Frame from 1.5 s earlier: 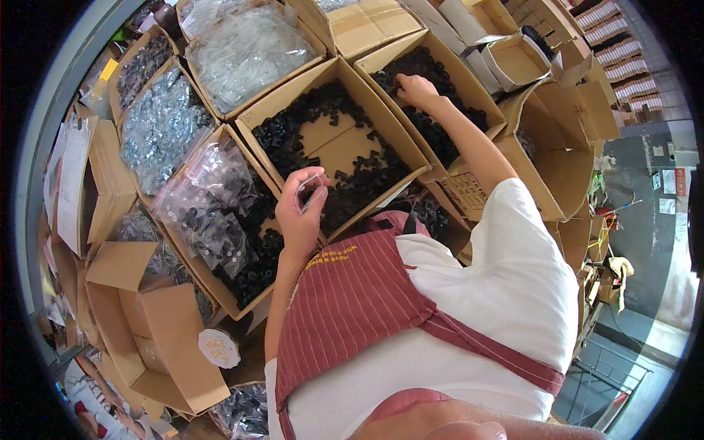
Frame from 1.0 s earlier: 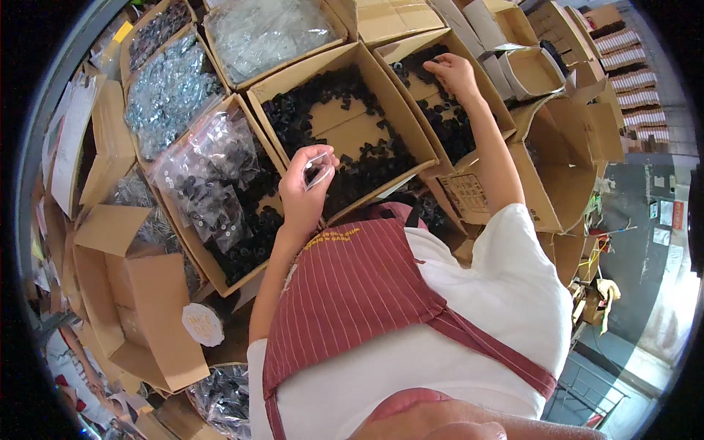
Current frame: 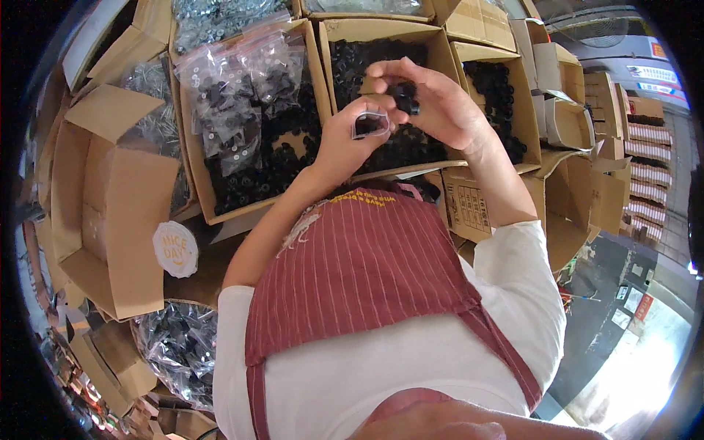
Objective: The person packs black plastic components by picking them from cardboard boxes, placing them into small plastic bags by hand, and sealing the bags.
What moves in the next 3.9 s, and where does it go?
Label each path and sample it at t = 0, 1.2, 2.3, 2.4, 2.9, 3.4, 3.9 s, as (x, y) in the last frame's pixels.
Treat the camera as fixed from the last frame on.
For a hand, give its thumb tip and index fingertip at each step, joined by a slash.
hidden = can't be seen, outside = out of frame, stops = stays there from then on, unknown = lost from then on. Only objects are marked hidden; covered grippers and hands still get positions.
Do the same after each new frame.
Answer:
small clear zip bag: (371, 124) (369, 123) (382, 154) (388, 151) (457, 189) hidden hidden
left hand: (391, 131)/(388, 114) (391, 133)/(387, 104) (379, 124)/(384, 122) (373, 124)/(377, 122) (427, 171)/(428, 167) (247, 153)/(249, 146) (103, 184)/(97, 192)
right hand: (408, 63)/(375, 75) (411, 125)/(395, 105) (397, 142)/(404, 133) (408, 147)/(417, 139) (482, 191)/(484, 191) (489, 131)/(483, 128) (446, 95)/(437, 90)

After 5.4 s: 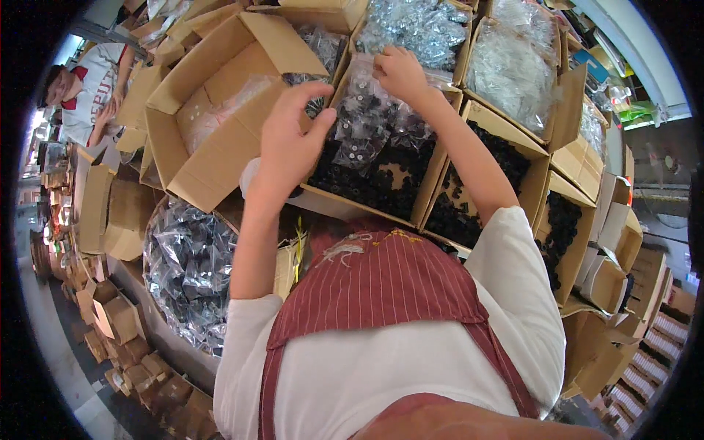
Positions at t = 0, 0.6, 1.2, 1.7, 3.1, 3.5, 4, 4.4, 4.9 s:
small clear zip bag: (309, 90) (412, 124) (417, 162) (423, 157) (469, 184) (474, 196) (474, 196) (473, 199) (475, 191)
handful of black plastic parts: hidden hidden hidden hidden (512, 197) (501, 194) (503, 210) hidden hidden
left hand: (329, 113)/(319, 83) (407, 128)/(394, 124) (427, 175)/(426, 156) (439, 174)/(440, 156) (476, 200)/(484, 187) (476, 214)/(490, 197) (475, 209)/(489, 194) (479, 221)/(493, 205) (482, 213)/(492, 201)
right hand: (374, 67)/(379, 58) (450, 127)/(438, 106) (463, 171)/(458, 154) (431, 205)/(448, 169) (525, 193)/(508, 179) (513, 190)/(499, 177) (492, 212)/(491, 182) (493, 202)/(495, 165) (531, 229)/(545, 218)

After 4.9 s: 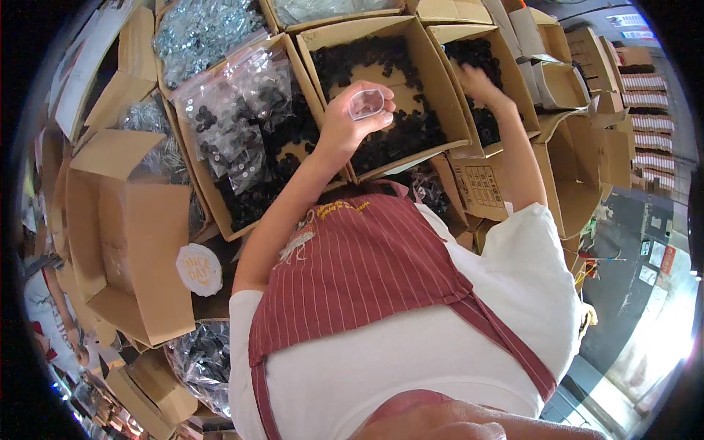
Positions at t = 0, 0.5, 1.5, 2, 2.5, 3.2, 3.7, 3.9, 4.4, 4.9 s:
small clear zip bag: (366, 103) (355, 121) (335, 110) (339, 111) (333, 108) (328, 103) (324, 103) (326, 103) (325, 105) (317, 104)
handful of black plastic parts: hidden hidden hidden hidden hidden hidden hidden (397, 100) (401, 83) (389, 116)
left hand: (390, 117)/(391, 97) (352, 87)/(358, 76) (307, 81)/(332, 63) (304, 81)/(331, 66) (298, 80)/(320, 62) (294, 74)/(313, 60) (298, 75)/(310, 62) (298, 77)/(312, 63) (303, 77)/(318, 65) (268, 73)/(296, 59)
right hand: (452, 87)/(456, 69) (454, 72)/(446, 60) (371, 135)/(353, 128) (365, 126)/(354, 100) (369, 118)/(362, 108) (366, 114)/(370, 103) (383, 89)/(380, 84) (378, 90)/(379, 85) (414, 72)/(399, 75) (385, 101)/(370, 111)

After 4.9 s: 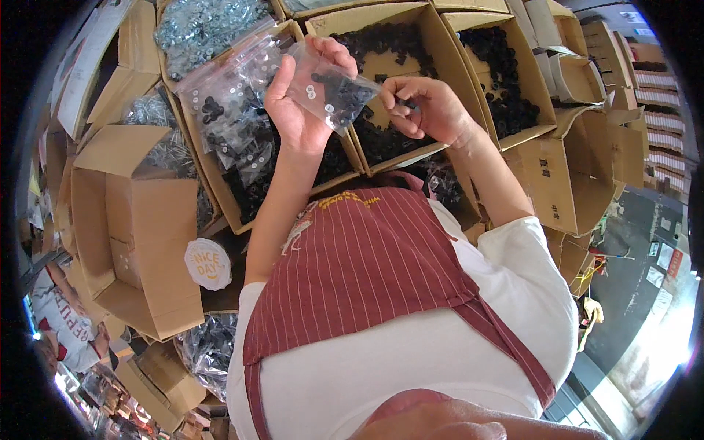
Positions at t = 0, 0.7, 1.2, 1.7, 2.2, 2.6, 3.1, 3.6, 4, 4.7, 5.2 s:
small clear zip bag: (332, 91) (336, 94) (335, 94) (335, 87) (344, 89) (346, 95) (333, 92) (343, 86) (366, 91) (357, 96) (349, 100)
left hand: (280, 58)/(310, 43) (294, 56)/(329, 40) (298, 60)/(334, 42) (319, 64)/(350, 43) (365, 76)/(366, 58) (348, 67)/(349, 53) (333, 67)/(333, 50) (366, 79)/(361, 59) (394, 103)/(386, 76) (383, 97)/(383, 72) (363, 79)/(361, 66)
right hand: (404, 90)/(388, 100) (363, 113)/(353, 104) (355, 99)/(370, 118) (340, 106)/(358, 109) (420, 76)/(410, 81) (397, 81)/(397, 70) (390, 84)/(386, 77) (386, 95)/(386, 85) (379, 88)/(374, 65) (468, 100)/(465, 86) (499, 63)/(489, 65)

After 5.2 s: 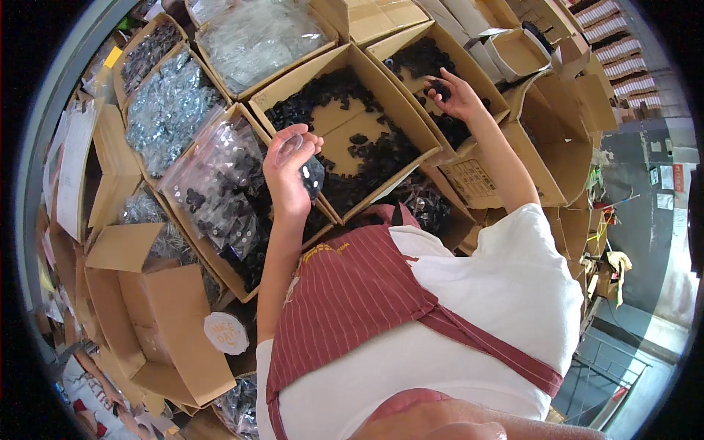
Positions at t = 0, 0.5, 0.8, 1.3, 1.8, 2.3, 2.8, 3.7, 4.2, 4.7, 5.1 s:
small clear zip bag: (304, 163) (319, 155) (325, 152) (326, 151) (325, 152) (325, 150) (325, 150) (310, 152) (300, 150) (321, 159) (353, 169)
handful of black plastic parts: (439, 90) (386, 94) (349, 129) (353, 128) (356, 133) (359, 130) hidden hidden hidden hidden hidden
left hand: (309, 141)/(305, 129) (340, 153)/(335, 138) (345, 153)/(338, 137) (348, 155)/(341, 128) (346, 151)/(338, 132) (348, 152)/(332, 124) (347, 153)/(335, 126) (331, 149)/(325, 131) (321, 145)/(313, 125) (343, 155)/(337, 127) (330, 141)/(331, 138)
right hand: (437, 72)/(430, 78) (392, 67)/(359, 78) (339, 117)/(311, 122) (324, 124)/(315, 134) (327, 130)/(313, 130) (311, 109)/(296, 125) (300, 117)/(287, 130) (324, 86)/(303, 90) (348, 146)/(349, 135) (344, 150)/(335, 141) (363, 146)/(365, 133)

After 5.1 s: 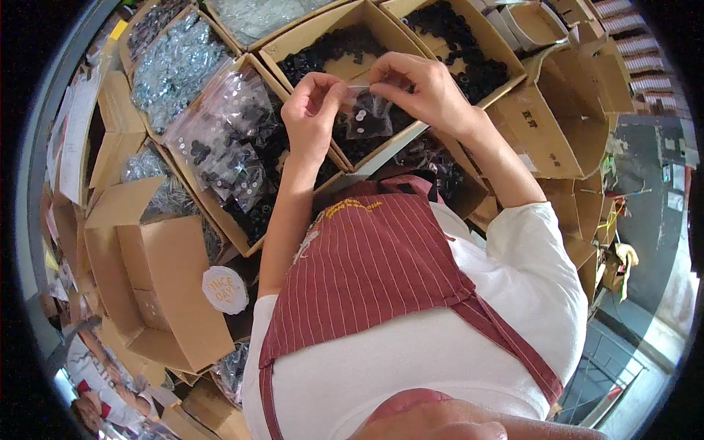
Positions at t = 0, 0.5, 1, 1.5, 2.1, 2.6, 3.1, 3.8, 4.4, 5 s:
small clear zip bag: (366, 112) (372, 122) (470, 151) hidden hidden hidden hidden hidden hidden hidden
small clear zip bag: hidden hidden hidden hidden (148, 244) (161, 199) (220, 204) (253, 192) (285, 171) (237, 177)
left hand: (343, 83)/(345, 81) (351, 95)/(351, 95) (182, 204)/(181, 190) (159, 262)/(159, 260) (149, 256)/(141, 254) (167, 222)/(144, 217) (227, 197)/(199, 204) (270, 190)/(234, 173) (300, 165)/(277, 139) (249, 156)/(232, 160)
right hand: (378, 88)/(380, 76) (404, 112)/(408, 106) (509, 103)/(505, 107) (391, 58)/(392, 63) (215, 135)/(224, 119) (190, 183)/(188, 182) (239, 164)/(185, 186) (284, 178)/(259, 192) (316, 153)/(291, 178) (311, 185)/(300, 156)

